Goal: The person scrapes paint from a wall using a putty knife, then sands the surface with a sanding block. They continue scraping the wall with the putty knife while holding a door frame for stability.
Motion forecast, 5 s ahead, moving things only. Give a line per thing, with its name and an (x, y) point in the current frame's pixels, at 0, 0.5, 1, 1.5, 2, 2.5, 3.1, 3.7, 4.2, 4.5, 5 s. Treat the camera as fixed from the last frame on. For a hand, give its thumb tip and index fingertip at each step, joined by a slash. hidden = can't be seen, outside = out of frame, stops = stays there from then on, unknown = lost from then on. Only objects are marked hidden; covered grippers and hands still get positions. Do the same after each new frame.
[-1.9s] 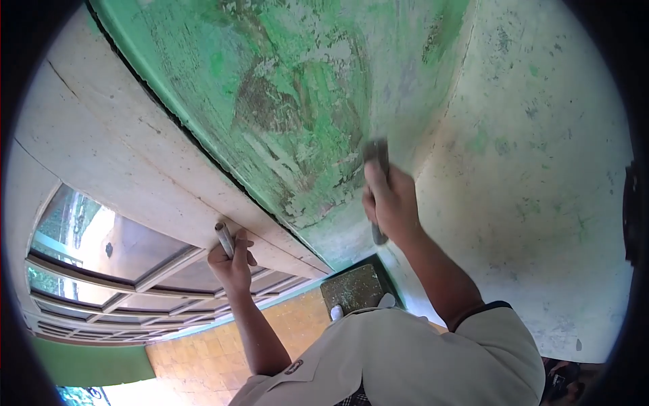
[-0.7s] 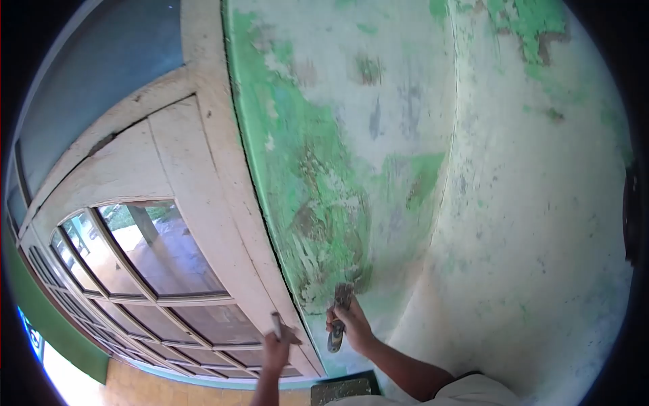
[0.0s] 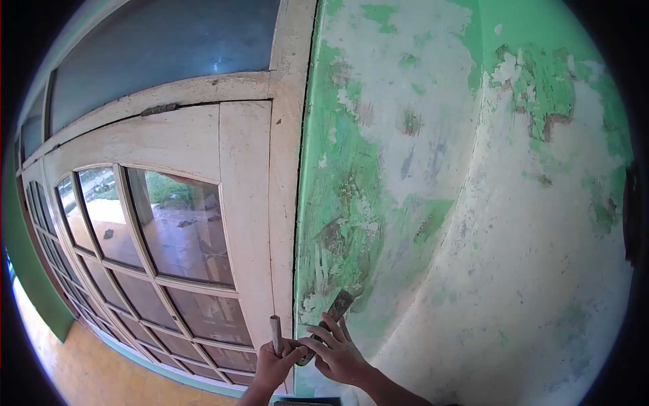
putty knife with black and yellow handle: (326, 327) (432, 258) (466, 68) (433, 74) (429, 77) (408, 82) (396, 85) (370, 84) (429, 76) (418, 84) (394, 105)
rolled-up sandpaper: (277, 336) (233, 296) (270, 273) (271, 275) stops
left hand: (302, 349)/(286, 358) (256, 297)/(252, 302) (288, 275)/(277, 246) stops
right hand: (319, 358)/(304, 339) (428, 259)/(425, 246) (494, 32)/(476, 52) (462, 36)/(449, 65) (450, 36)/(446, 67) (422, 42)/(410, 78) (436, 44)/(424, 79) (408, 37)/(400, 71) (444, 37)/(422, 68) (421, 39)/(411, 76) (418, 64)/(408, 101)

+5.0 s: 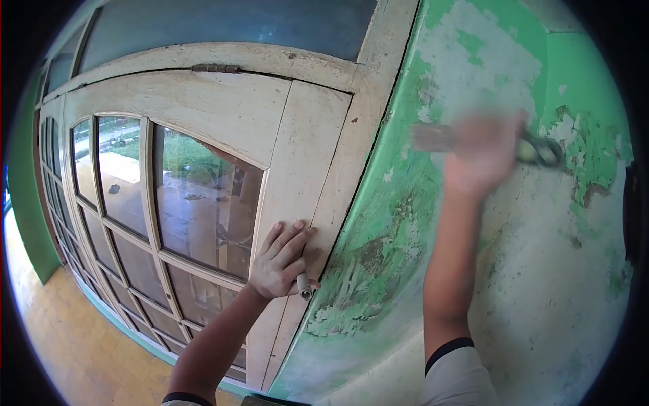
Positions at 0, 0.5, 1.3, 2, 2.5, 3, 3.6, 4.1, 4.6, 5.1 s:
putty knife with black and yellow handle: (488, 143) (484, 174) (499, 200) (492, 200) (486, 199) (477, 194) (485, 213) (476, 213) (446, 206) (331, 359)
rolled-up sandpaper: (303, 285) (303, 284) (303, 285) (303, 284) (304, 286) (303, 286) (303, 286) (301, 285) (296, 284) (289, 278)
right hand: (520, 114)/(501, 144) (527, 163)/(507, 180) (530, 180)/(503, 199) (534, 182)/(506, 204) (523, 180)/(500, 199) (516, 173)/(494, 195) (526, 197)/(501, 214) (519, 205)/(496, 216) (480, 196)/(454, 210) (328, 363)/(333, 359)

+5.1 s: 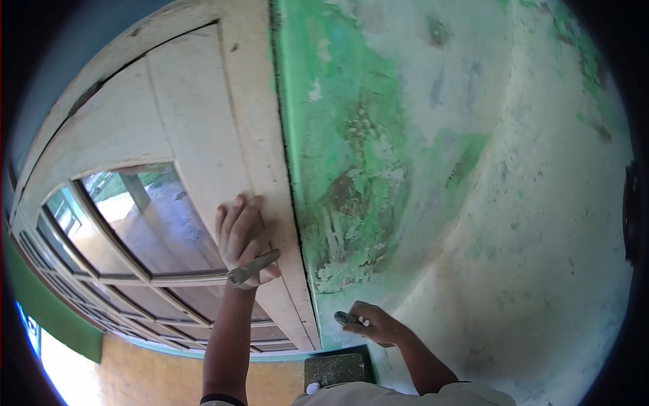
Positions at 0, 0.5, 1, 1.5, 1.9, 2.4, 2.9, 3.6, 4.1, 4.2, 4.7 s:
putty knife with black and yellow handle: (350, 320) (403, 334) (399, 341) (376, 321) (352, 270) (345, 265) (348, 242) (342, 265) (342, 229) (344, 225) (346, 243)
rolled-up sandpaper: (253, 267) (244, 271) (223, 289) (237, 291) (230, 293) (226, 294) (225, 295) (223, 294) stops
left hand: (278, 269)/(270, 227) (266, 275)/(264, 232) (237, 299)/(253, 255) (249, 296)/(258, 259) (240, 300)/(257, 266) (242, 285)/(254, 272) (240, 283)/(254, 273) (229, 293)/(253, 274) (227, 292)/(248, 275) stops
right hand: (348, 325)/(353, 318) (402, 361)/(405, 336) (387, 352)/(405, 315) (368, 330)/(371, 300) (345, 272)/(349, 234) (338, 263)/(345, 225) (340, 246)/(352, 208) (333, 259)/(346, 222) (332, 233)/(347, 193) (334, 233)/(349, 191) (338, 239)/(351, 197)

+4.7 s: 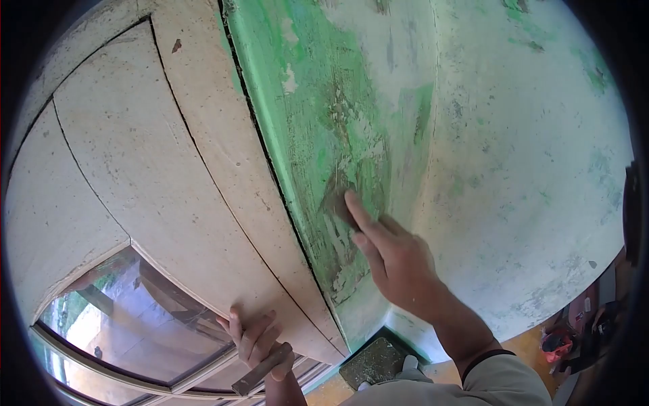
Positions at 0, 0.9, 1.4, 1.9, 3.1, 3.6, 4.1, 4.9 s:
putty knife with black and yellow handle: (373, 236) (402, 312) (413, 339) (415, 287) (402, 256) (409, 242) (406, 272) (430, 318)
rolled-up sandpaper: (262, 368) (266, 366) (289, 348) (292, 339) (295, 336) (294, 335) (294, 336) (341, 358)
left hand: (269, 357)/(272, 334) (278, 369)/(269, 327) (302, 343)/(269, 302) (303, 327)/(260, 293) (305, 323)/(264, 289) (305, 324)/(265, 291) (305, 325)/(267, 290) (354, 349)/(345, 330)
right hand: (360, 238)/(355, 189) (394, 317)/(393, 291) (407, 327)/(402, 320) (407, 281)/(407, 280) (389, 237)/(395, 255) (401, 221)/(403, 243) (394, 242)/(397, 262) (425, 310)/(418, 315)

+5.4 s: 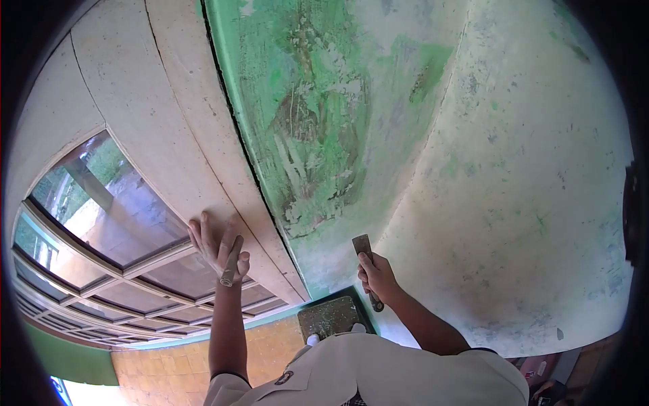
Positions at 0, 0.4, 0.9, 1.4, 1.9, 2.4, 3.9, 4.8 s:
putty knife with black and yellow handle: (369, 273) (366, 250) (362, 268) (356, 263) (354, 266) (354, 236) (363, 262) (360, 242)
left hand: (245, 254)/(233, 221) (247, 257)/(235, 222) (244, 264)/(237, 230) (244, 265)/(239, 229) (250, 266)/(245, 232) stops
right hand: (361, 254)/(363, 269) (360, 231)/(361, 248) (359, 245)/(359, 261) (353, 231)/(353, 250) (352, 236)/(353, 254) (353, 210)/(353, 231) (365, 237)/(363, 260) (356, 217)/(358, 237)

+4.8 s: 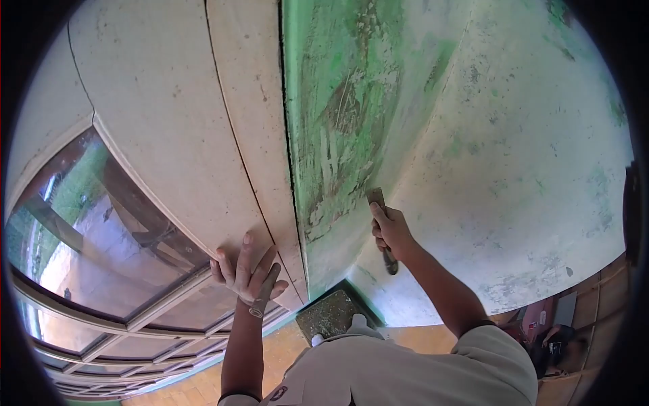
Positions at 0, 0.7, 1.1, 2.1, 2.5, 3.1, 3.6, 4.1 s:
putty knife with black and yellow handle: (383, 231) (389, 190) (380, 227) (383, 223) (392, 258) (384, 227) (389, 258) (394, 261)
right hand: (375, 207)/(379, 227) (386, 164)/(385, 189) (375, 210)/(378, 230) (378, 201)/(380, 222) (386, 225)/(389, 246) (378, 199)/(381, 221) (382, 225)/(385, 246) (387, 229)/(391, 249)

